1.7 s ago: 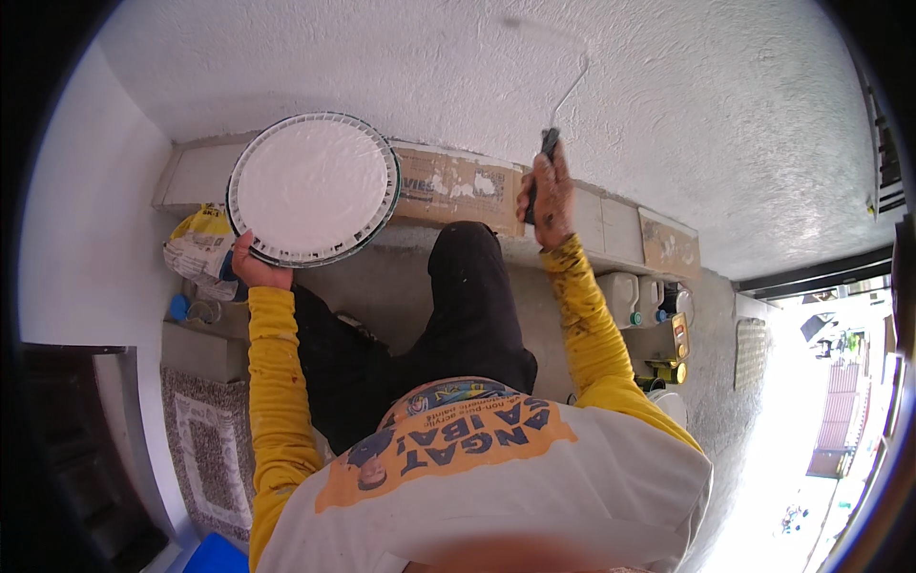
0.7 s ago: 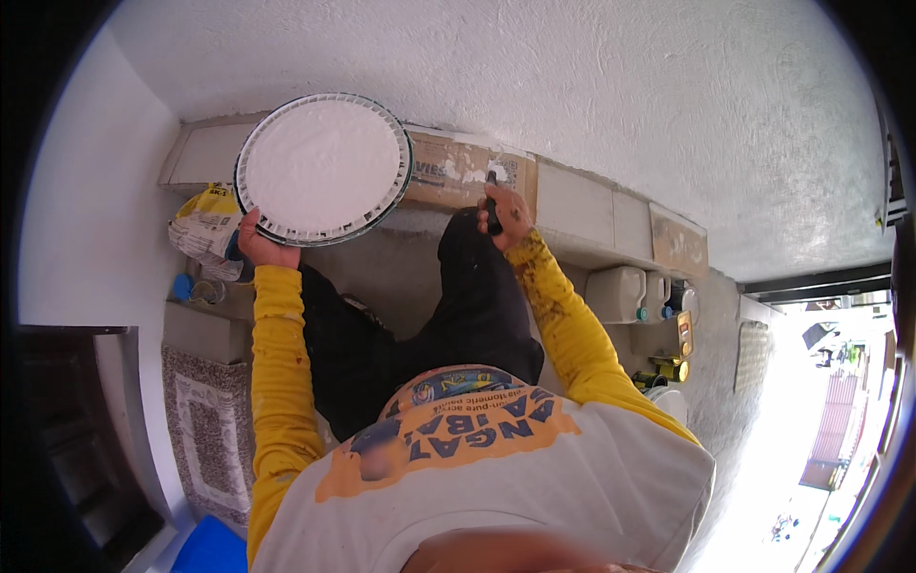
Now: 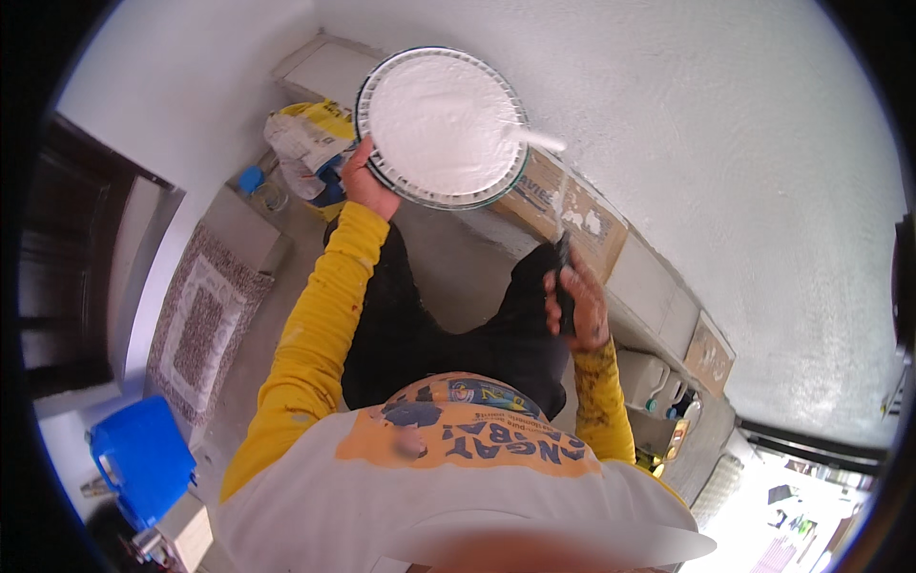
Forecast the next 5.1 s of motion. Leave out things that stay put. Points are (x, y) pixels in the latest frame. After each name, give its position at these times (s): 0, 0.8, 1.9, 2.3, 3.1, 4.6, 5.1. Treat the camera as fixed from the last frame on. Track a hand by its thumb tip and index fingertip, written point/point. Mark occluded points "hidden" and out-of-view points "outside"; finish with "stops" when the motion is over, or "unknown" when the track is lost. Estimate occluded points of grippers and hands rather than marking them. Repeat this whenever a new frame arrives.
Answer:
small paint roller with black handle: (565, 233) (500, 190) (706, 115) hidden (780, 42) (715, 83) (688, 81)
right hand: (567, 276)/(566, 246) (508, 237)/(500, 210) (688, 141)/(697, 125) (788, 31)/(784, 22) (761, 60)/(766, 48) (687, 106)/(703, 93) (657, 112)/(679, 98)

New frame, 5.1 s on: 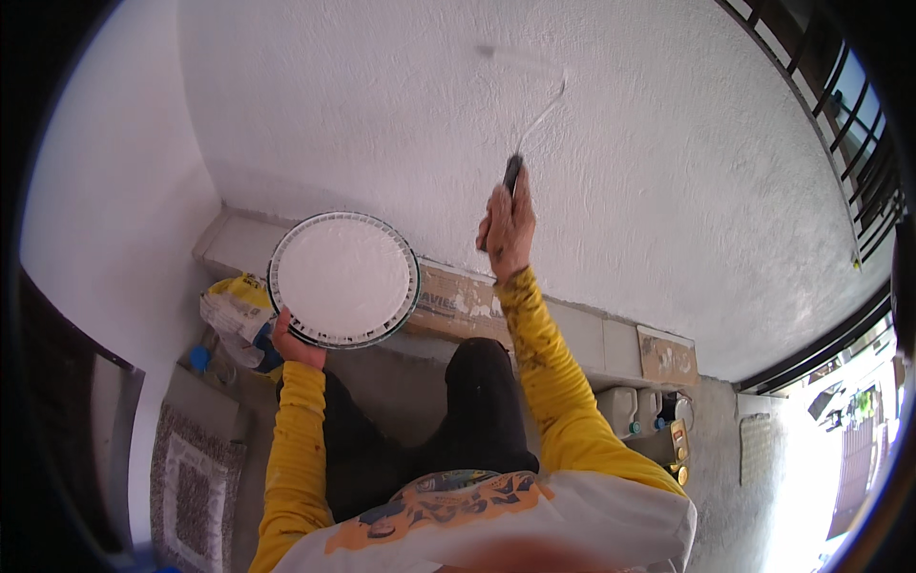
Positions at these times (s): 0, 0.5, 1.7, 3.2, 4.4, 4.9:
small paint roller with black handle: (517, 156) (524, 155) (507, 248) (405, 303) (443, 295) (478, 267)
right hand: (499, 198)/(516, 174) (511, 198)/(524, 174) (496, 262)/(498, 252) (421, 335)/(418, 344) (446, 323)/(437, 317) (466, 285)/(471, 276)

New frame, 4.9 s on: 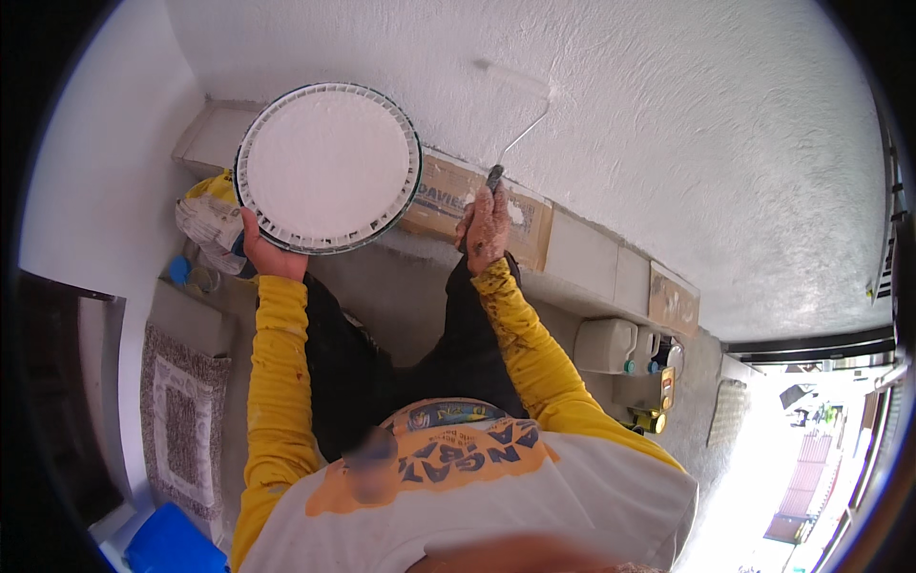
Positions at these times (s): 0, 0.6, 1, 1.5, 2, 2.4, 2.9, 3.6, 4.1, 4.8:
small paint roller with black handle: (498, 168) (482, 197) (484, 189) (479, 190) (478, 180) (486, 187) (484, 179) (518, 149) (511, 177) (509, 146)
right hand: (482, 188)/(488, 177) (477, 209)/(471, 214) (480, 196)/(477, 195) (477, 196)/(475, 198) (472, 191)/(464, 191) (478, 199)/(470, 196) (488, 192)/(479, 186) (495, 174)/(519, 149) (495, 192)/(523, 165) (487, 173)/(510, 152)

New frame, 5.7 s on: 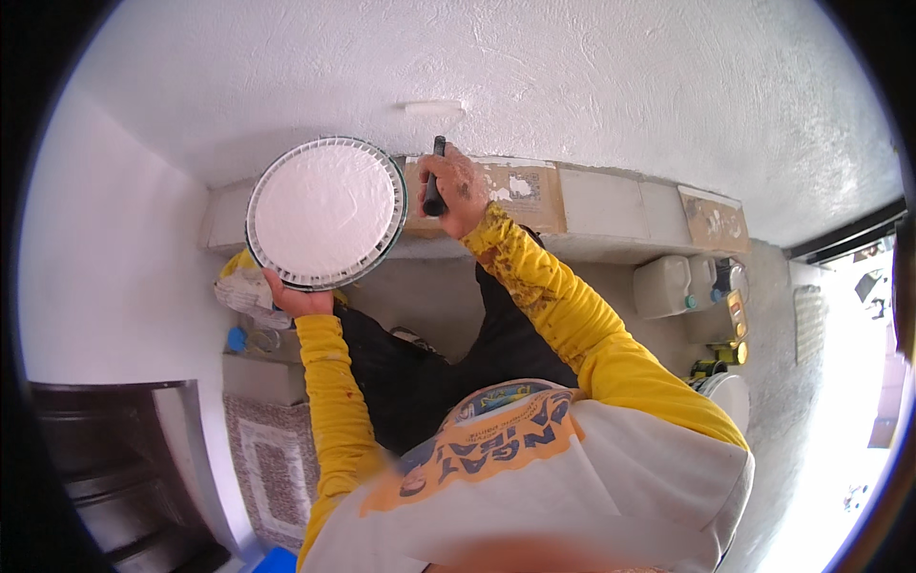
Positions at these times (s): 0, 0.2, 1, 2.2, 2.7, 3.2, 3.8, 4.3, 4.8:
round paint-covered bucket lid: hidden hidden (327, 211) (332, 216) (331, 216) (334, 212) (356, 207) (331, 211) (327, 212)
small paint roller with black handle: (439, 140) (434, 142) (484, 25) (489, 41) (479, 188) (415, 263) (386, 231) (417, 256) (435, 263)
right hand: (417, 199)/(419, 170) (410, 210)/(416, 180) (472, 74)/(463, 59) (476, 79)/(480, 74) (469, 213)/(469, 215) (433, 292)/(430, 289) (401, 270)/(392, 229) (438, 284)/(430, 254) (453, 289)/(445, 259)

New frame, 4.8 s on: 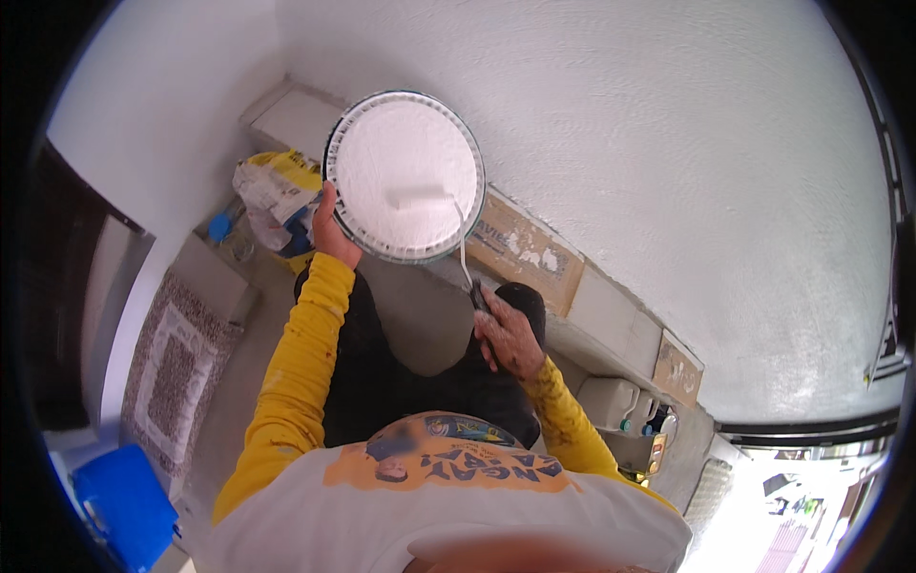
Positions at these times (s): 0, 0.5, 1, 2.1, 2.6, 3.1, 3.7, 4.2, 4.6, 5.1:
small paint roller with black handle: (474, 284) (588, 166) (646, 132) (668, 106) (710, 71) (684, 103) (728, 45) (713, 39) (592, 176) (526, 247)
right hand: (480, 314)/(481, 285) (570, 194)/(587, 174) (621, 154)/(640, 140) (647, 120)/(667, 108) (674, 92)/(698, 83) (664, 111)/(688, 103) (713, 51)/(730, 40) (689, 49)/(689, 47) (572, 192)/(576, 187) (508, 260)/(507, 262)

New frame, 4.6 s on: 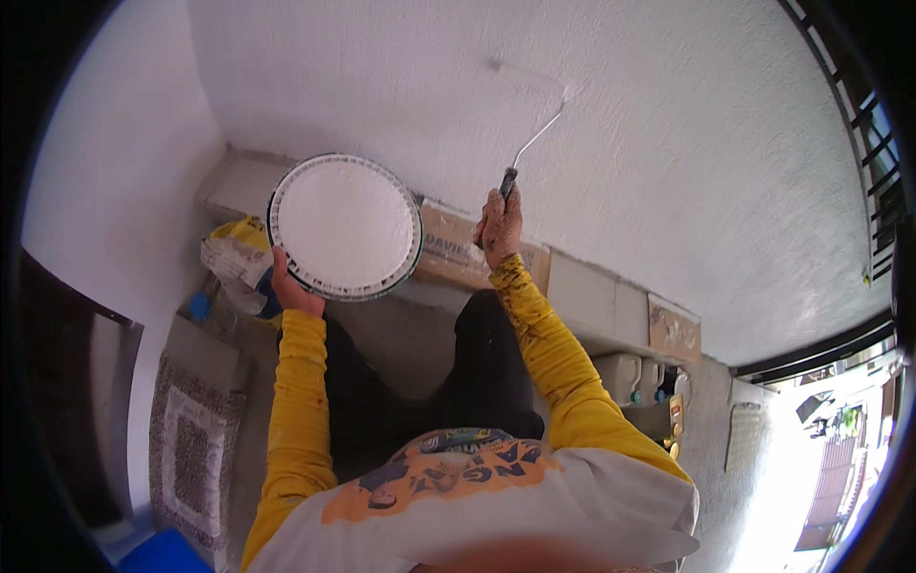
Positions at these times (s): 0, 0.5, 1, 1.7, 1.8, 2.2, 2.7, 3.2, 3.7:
round paint-covered bucket lid: (345, 226) (347, 226) (350, 226) (353, 225) (353, 225) (364, 222) (487, 279) (575, 433) (597, 471)
small paint roller with black handle: (511, 170) (472, 254) (488, 236) (590, 116) (590, 110) (562, 256) (634, 514) (592, 529) (610, 540)
right hand: (494, 192)/(500, 185) (458, 271)/(458, 274) (479, 248)/(478, 248) (562, 165)/(559, 138) (561, 166)/(564, 136) (540, 292)/(550, 278) (614, 521)/(626, 521) (582, 538)/(580, 542) (583, 569)/(609, 555)

